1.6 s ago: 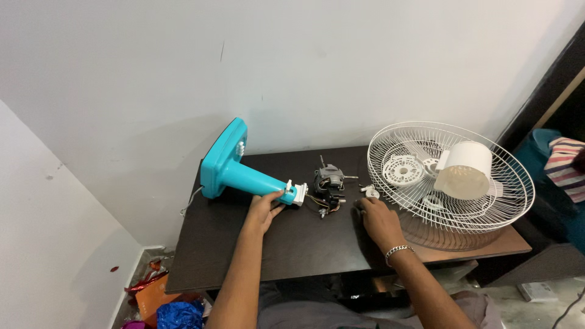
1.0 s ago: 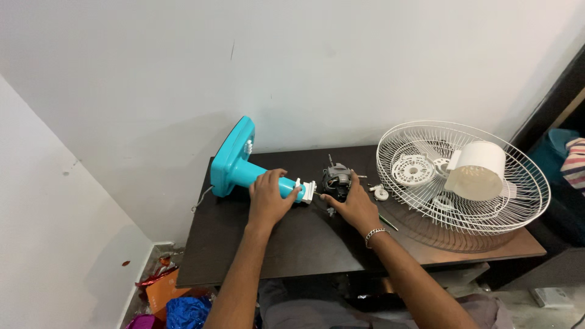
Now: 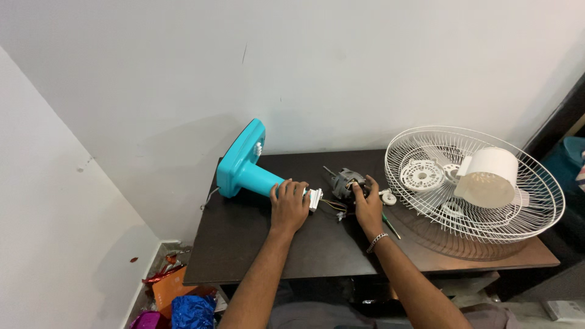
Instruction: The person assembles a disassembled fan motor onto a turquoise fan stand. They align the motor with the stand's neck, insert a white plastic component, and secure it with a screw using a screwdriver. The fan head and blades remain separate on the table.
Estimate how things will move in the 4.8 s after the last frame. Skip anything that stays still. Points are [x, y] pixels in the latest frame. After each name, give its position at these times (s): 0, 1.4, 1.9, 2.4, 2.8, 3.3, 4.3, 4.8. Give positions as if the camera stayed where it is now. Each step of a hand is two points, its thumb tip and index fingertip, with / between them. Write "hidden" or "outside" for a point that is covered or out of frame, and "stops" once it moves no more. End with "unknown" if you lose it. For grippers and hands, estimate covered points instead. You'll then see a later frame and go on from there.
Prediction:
turquoise fan stand: [253, 175] [253, 173] [251, 174] [247, 172] [245, 171] [262, 161] [278, 156] [275, 154]
grey and black fan motor: [348, 185] [354, 180] [354, 180] [354, 183] [352, 181] [346, 185] [339, 190] [340, 199]
left hand: [309, 193]/[305, 185] [331, 213]/[327, 195] [330, 210]/[322, 210] [324, 207]/[314, 196] [297, 192]/[285, 176] [290, 204]/[283, 203] [347, 213]/[334, 188] [328, 207]/[328, 182]
right hand: [357, 184]/[368, 176] [374, 180]/[349, 182] [369, 183]/[351, 189] [343, 204]/[380, 187] [346, 201]/[367, 169] [361, 204]/[354, 172] [364, 200]/[361, 183] [360, 219]/[357, 194]

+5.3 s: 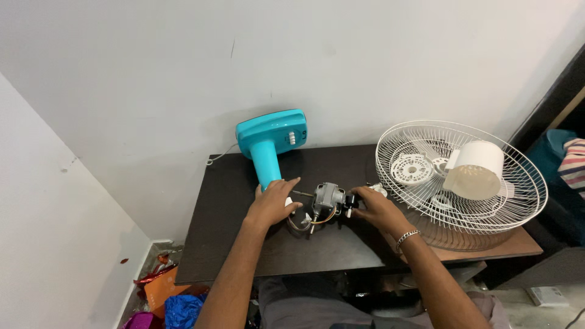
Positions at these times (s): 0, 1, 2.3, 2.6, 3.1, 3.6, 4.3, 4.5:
left hand: [301, 205]/[298, 177] [317, 208]/[313, 176] [316, 221]/[311, 195] [309, 209]/[310, 192] [330, 213]/[333, 172] [326, 213]/[314, 180] [339, 200]/[341, 168] [338, 197]/[341, 169]
right hand: [352, 212]/[352, 193] [472, 225]/[430, 203] [343, 201]/[359, 169] [348, 215]/[354, 180] [350, 204]/[353, 166] [347, 204]/[348, 181] [375, 210]/[385, 195] [374, 206]/[382, 192]

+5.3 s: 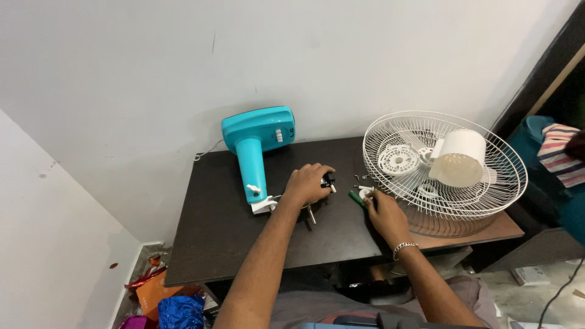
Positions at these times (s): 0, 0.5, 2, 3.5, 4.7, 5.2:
grey and black fan motor: [318, 183] [318, 184] [314, 185] [315, 187] [312, 193] [313, 193]
left hand: [327, 191]/[331, 172] [329, 193]/[333, 172] [314, 166]/[306, 159] [319, 185]/[310, 169] [294, 190]/[323, 184] [304, 210]/[324, 191]

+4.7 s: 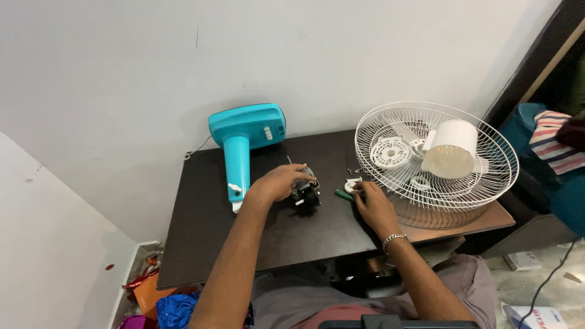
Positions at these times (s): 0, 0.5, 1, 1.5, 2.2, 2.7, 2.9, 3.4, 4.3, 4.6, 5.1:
small white plastic gear: [351, 187] [350, 187] [350, 187] [350, 185] [350, 187] [354, 190] [355, 190] [354, 188] [332, 182] [328, 185] [321, 186]
left hand: [286, 187]/[316, 179] [297, 207]/[316, 187] [302, 214]/[323, 184] [306, 216]/[328, 184] [295, 197]/[317, 188] [305, 188]/[316, 173] [307, 185]/[311, 169] [314, 195]/[314, 168] [312, 186]/[310, 170] stops
right hand: [354, 193]/[356, 189] [351, 193]/[356, 190] [351, 194]/[356, 190] [355, 192]/[357, 188] [357, 193]/[356, 182] [354, 191]/[360, 192] [354, 190]/[361, 182] [357, 192]/[359, 185] [336, 185]/[336, 176] [333, 188]/[331, 181] [326, 190]/[326, 182]

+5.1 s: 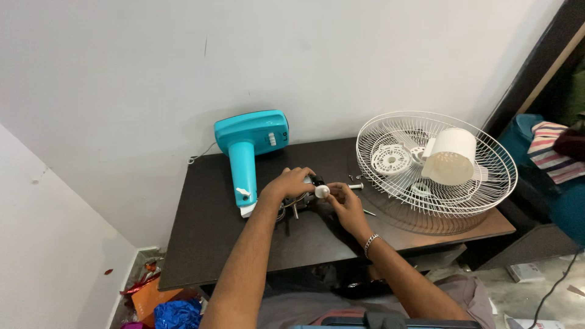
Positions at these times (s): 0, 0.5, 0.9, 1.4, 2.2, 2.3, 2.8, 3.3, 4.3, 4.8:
small white plastic gear: [322, 191] [321, 192] [321, 190] [324, 193] [345, 185] [346, 185] [334, 188] [329, 192] [315, 209] [313, 209]
left hand: [315, 191]/[313, 175] [317, 197]/[314, 177] [315, 200]/[316, 177] [311, 203]/[316, 177] [298, 215]/[322, 189] [296, 213]/[326, 192] [300, 214]/[316, 193] [280, 199]/[295, 201] [288, 203]/[303, 196] [292, 207]/[307, 198]
right hand: [327, 195]/[327, 188] [328, 195]/[327, 188] [327, 195]/[328, 186] [329, 196]/[327, 183] [351, 186]/[347, 180] [351, 186]/[348, 179] [340, 189]/[338, 183] [334, 192]/[331, 186] [323, 207]/[313, 200] [319, 207]/[315, 200]

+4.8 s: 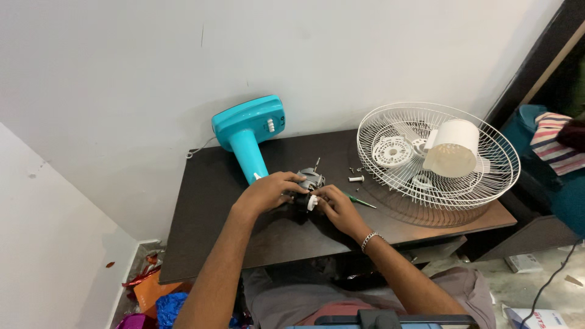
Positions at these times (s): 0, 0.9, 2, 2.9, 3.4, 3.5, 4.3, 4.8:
small white plastic gear: [313, 203] [311, 200] [312, 199] [329, 191] [339, 180] stops
left hand: [291, 201]/[306, 192] [289, 202]/[304, 191] [289, 201]/[304, 190] [286, 198]/[307, 188] [299, 199]/[317, 186] [302, 200]/[321, 184] [321, 177]/[307, 170] [320, 202]/[317, 160]
right hand: [319, 201]/[314, 194] [309, 215]/[315, 194] [309, 216]/[321, 188] [321, 198]/[325, 182] [337, 186]/[342, 173] [343, 183]/[345, 171] [346, 181]/[345, 178] [348, 181]/[350, 177]

